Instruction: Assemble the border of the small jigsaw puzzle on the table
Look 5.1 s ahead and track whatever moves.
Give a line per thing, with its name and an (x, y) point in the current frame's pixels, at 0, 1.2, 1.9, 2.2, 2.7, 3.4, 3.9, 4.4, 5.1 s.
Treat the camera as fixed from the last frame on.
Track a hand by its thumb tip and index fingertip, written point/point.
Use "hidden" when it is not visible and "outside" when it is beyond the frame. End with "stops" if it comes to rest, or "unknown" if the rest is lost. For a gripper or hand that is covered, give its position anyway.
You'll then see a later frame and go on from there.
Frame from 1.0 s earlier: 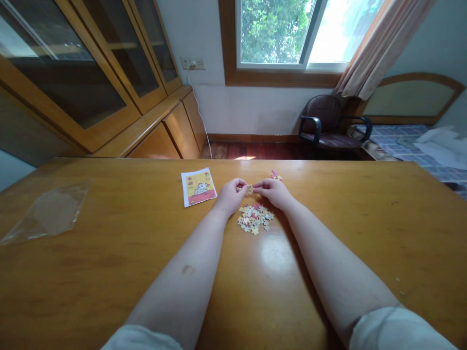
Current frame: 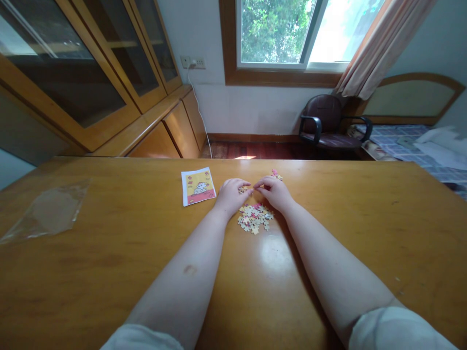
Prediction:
left hand: (252, 189)/(251, 186) (240, 194)/(244, 182) stops
right hand: (256, 187)/(254, 189) (251, 202)/(249, 199) (254, 214)/(253, 210) (256, 216)/(249, 208) (256, 201)/(256, 194) (263, 187)/(262, 186) (256, 208)/(255, 202) (262, 211)/(258, 205) (262, 210)/(260, 203)

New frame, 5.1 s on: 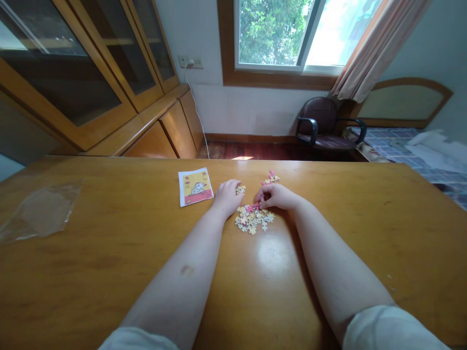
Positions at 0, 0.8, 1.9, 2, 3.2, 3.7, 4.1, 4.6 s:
pink jigsaw piece: (258, 205) (250, 193) (253, 199) (254, 199) (256, 191) (260, 188) (263, 184) (263, 181)
left hand: (239, 191)/(241, 183) (242, 193)/(243, 183) (241, 197)/(249, 202) (241, 198)/(250, 204) (238, 192)/(246, 186) stops
right hand: (259, 210)/(257, 203) (255, 193)/(255, 197) (258, 195)/(254, 196) (259, 194)/(254, 196) (255, 191)/(255, 190) (259, 190)/(258, 188) (260, 188)/(260, 187) (254, 207)/(249, 206)

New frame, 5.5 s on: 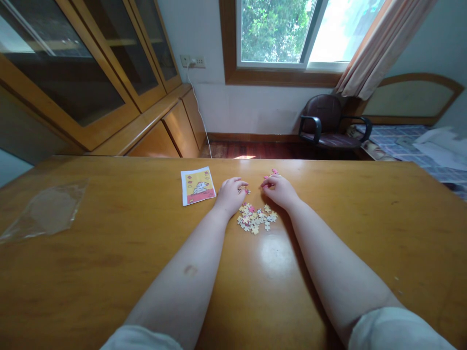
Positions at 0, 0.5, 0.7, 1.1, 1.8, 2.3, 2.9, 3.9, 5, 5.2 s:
pink jigsaw piece: (250, 209) (250, 207) (252, 201) (253, 196) (256, 189) (256, 189) (254, 188) (256, 189) (248, 189) (246, 189)
cream and pink jigsaw piece: hidden hidden (247, 203) (248, 197) (252, 193) (252, 192) (253, 192) (250, 200) hidden hidden
left hand: (242, 189)/(247, 185) (242, 189)/(247, 185) (242, 189)/(247, 186) (243, 191)/(249, 190) (248, 197)/(248, 194) (246, 193)/(250, 191) (248, 196)/(252, 190) (242, 192)/(249, 193) stops
right hand: (265, 189)/(261, 189) (252, 211)/(250, 206) (252, 205)/(252, 202) (258, 194)/(256, 194) (261, 191)/(260, 192) (261, 189)/(260, 191) (259, 190)/(255, 191) (261, 188)/(257, 189) (255, 193)/(251, 190) (256, 195)/(250, 194)

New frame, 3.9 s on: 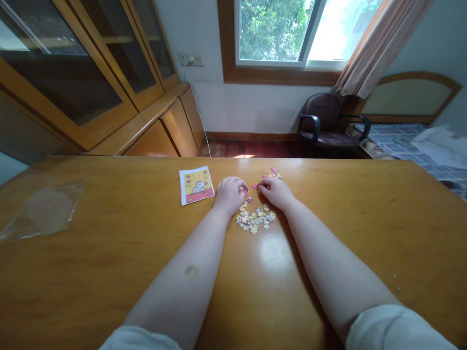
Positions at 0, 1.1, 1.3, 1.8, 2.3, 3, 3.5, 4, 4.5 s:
pink jigsaw piece: (255, 188) (247, 189) stops
cream patterned jigsaw piece: hidden (244, 204) (244, 204) (245, 202) (249, 197) (256, 195) (258, 193) (257, 191) (265, 182)
left hand: (241, 191)/(248, 192) (241, 191)/(241, 180) stops
right hand: (260, 187)/(256, 188) (254, 193)/(250, 189) (255, 194)/(249, 193) (248, 199)/(251, 205) (254, 197)/(244, 200) (262, 189)/(255, 191) (262, 189)/(257, 189) (259, 191)/(255, 191) (266, 186)/(263, 186)

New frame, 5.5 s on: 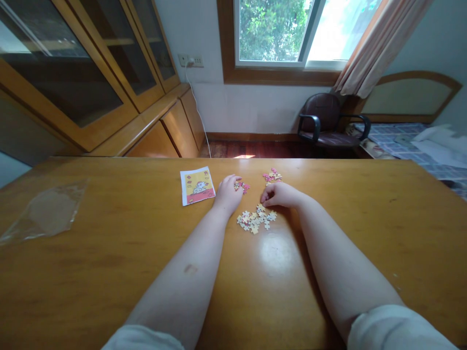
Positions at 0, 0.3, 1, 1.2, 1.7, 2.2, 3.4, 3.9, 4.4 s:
yellow jigsaw piece: (260, 207) (260, 205) (256, 190) (255, 191) (254, 192) (251, 189) hidden hidden hidden
left hand: (239, 187)/(242, 179) (248, 193)/(253, 189) (253, 194)/(257, 186) (254, 194)/(257, 189) (242, 184)/(244, 182) (237, 186)/(239, 184) (252, 196)/(254, 197) (247, 192)/(251, 192) (246, 190)/(250, 189)
right hand: (264, 207)/(262, 203) (264, 213)/(256, 204) (254, 192)/(260, 198) (254, 193)/(259, 198) (254, 192)/(254, 192) (255, 191)/(253, 191) (257, 197)/(257, 197) (257, 220)/(250, 213) (253, 210)/(255, 207)

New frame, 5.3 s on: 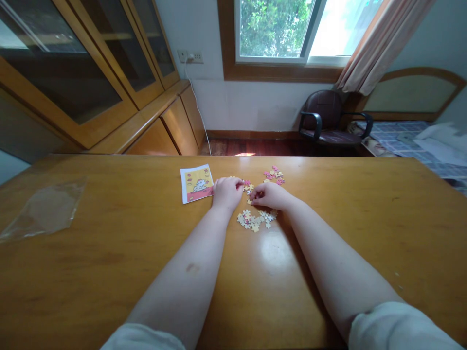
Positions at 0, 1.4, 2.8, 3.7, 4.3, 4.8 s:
yellow jigsaw piece: (250, 201) (249, 191) hidden hidden hidden hidden
pink jigsaw piece: hidden (248, 220) (247, 216) (246, 215) (248, 212) (255, 185)
left hand: (241, 186)/(244, 185) (241, 184)/(245, 184) (243, 188)/(246, 183) (246, 189)/(242, 176) (244, 185)/(242, 176) (249, 183)/(252, 182)
right hand: (252, 204)/(251, 201) (251, 197)/(249, 193) (250, 221)/(246, 216) (250, 217)/(247, 214) (250, 220)/(245, 215) (253, 188)/(257, 191)

